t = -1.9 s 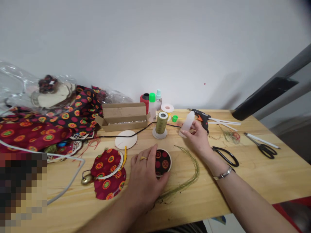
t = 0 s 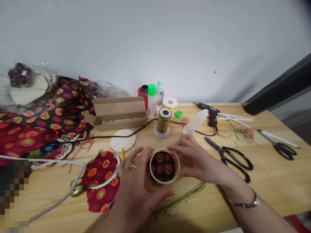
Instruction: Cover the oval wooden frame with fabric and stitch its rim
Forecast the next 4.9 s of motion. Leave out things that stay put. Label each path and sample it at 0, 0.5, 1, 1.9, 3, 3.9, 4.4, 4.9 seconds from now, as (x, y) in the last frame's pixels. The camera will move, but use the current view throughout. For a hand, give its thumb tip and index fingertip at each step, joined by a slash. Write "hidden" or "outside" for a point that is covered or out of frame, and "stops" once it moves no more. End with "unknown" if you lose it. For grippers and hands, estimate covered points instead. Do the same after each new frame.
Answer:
left hand: (167, 186)/(151, 150) (162, 177)/(152, 152) (163, 177)/(153, 154) (162, 178)/(152, 153) (162, 176)/(153, 153) (161, 177)/(154, 155) (159, 178)/(154, 156) (159, 177)/(154, 155)
right hand: (176, 177)/(166, 152) (174, 179)/(166, 153) (173, 178)/(164, 154) (172, 178)/(163, 154) (172, 178)/(162, 154) (172, 180)/(163, 152) stops

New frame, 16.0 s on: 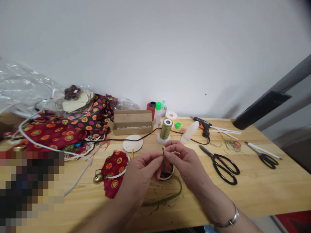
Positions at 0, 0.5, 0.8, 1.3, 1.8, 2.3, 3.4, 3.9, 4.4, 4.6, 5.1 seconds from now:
left hand: (165, 157)/(168, 162) (166, 158)/(167, 166) (167, 158)/(167, 165) (164, 156)/(165, 161) (164, 157)/(168, 162) (160, 154)/(159, 156) (162, 155)/(162, 158) (164, 157)/(163, 160) (164, 157)/(164, 158) (164, 157)/(164, 157) (163, 157)/(164, 160)
right hand: (166, 152)/(166, 156) (164, 155)/(164, 159) (165, 153)/(165, 157) (164, 153)/(164, 157) (165, 153)/(166, 165) (161, 159)/(161, 158) (162, 156)/(162, 166) (160, 158)/(161, 167) (162, 161)/(160, 168) (164, 160)/(163, 163) (165, 158)/(165, 162)

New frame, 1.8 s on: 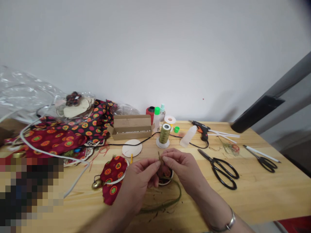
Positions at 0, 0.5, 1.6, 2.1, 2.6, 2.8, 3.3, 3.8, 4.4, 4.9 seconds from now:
left hand: (163, 162)/(166, 167) (159, 159)/(158, 161) (161, 160)/(160, 163) (163, 162)/(162, 165) (162, 162)/(162, 163) (163, 161)/(162, 162) (162, 162)/(162, 165) stops
right hand: (163, 158)/(164, 169) (160, 164)/(160, 163) (161, 161)/(161, 171) (159, 163)/(160, 172) (161, 166)/(159, 173) (162, 164)/(162, 168) (163, 163)/(164, 167) (161, 167)/(163, 170) (159, 167)/(162, 172) (165, 167)/(166, 172)

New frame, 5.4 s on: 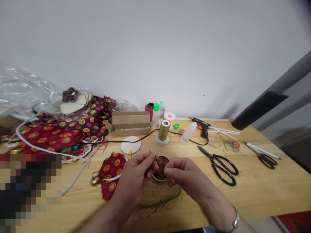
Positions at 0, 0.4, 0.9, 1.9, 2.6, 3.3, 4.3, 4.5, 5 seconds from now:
bunch of olive green threads: (175, 197) (172, 197) (169, 196) (161, 194) (161, 197) stops
left hand: (157, 155)/(157, 165) (155, 152)/(153, 158) (154, 152)/(153, 159) (146, 147)/(146, 150) (163, 163)/(162, 173) (159, 161)/(164, 174) (162, 162)/(164, 165) (162, 162)/(164, 165) (164, 163)/(165, 165)
right hand: (166, 172)/(167, 176) (171, 179)/(171, 183) (186, 187)/(188, 189) (255, 167)/(259, 183) (154, 172)/(153, 155) (160, 162)/(159, 164) (162, 159)/(159, 162) (162, 159)/(160, 163) (162, 161)/(163, 164)

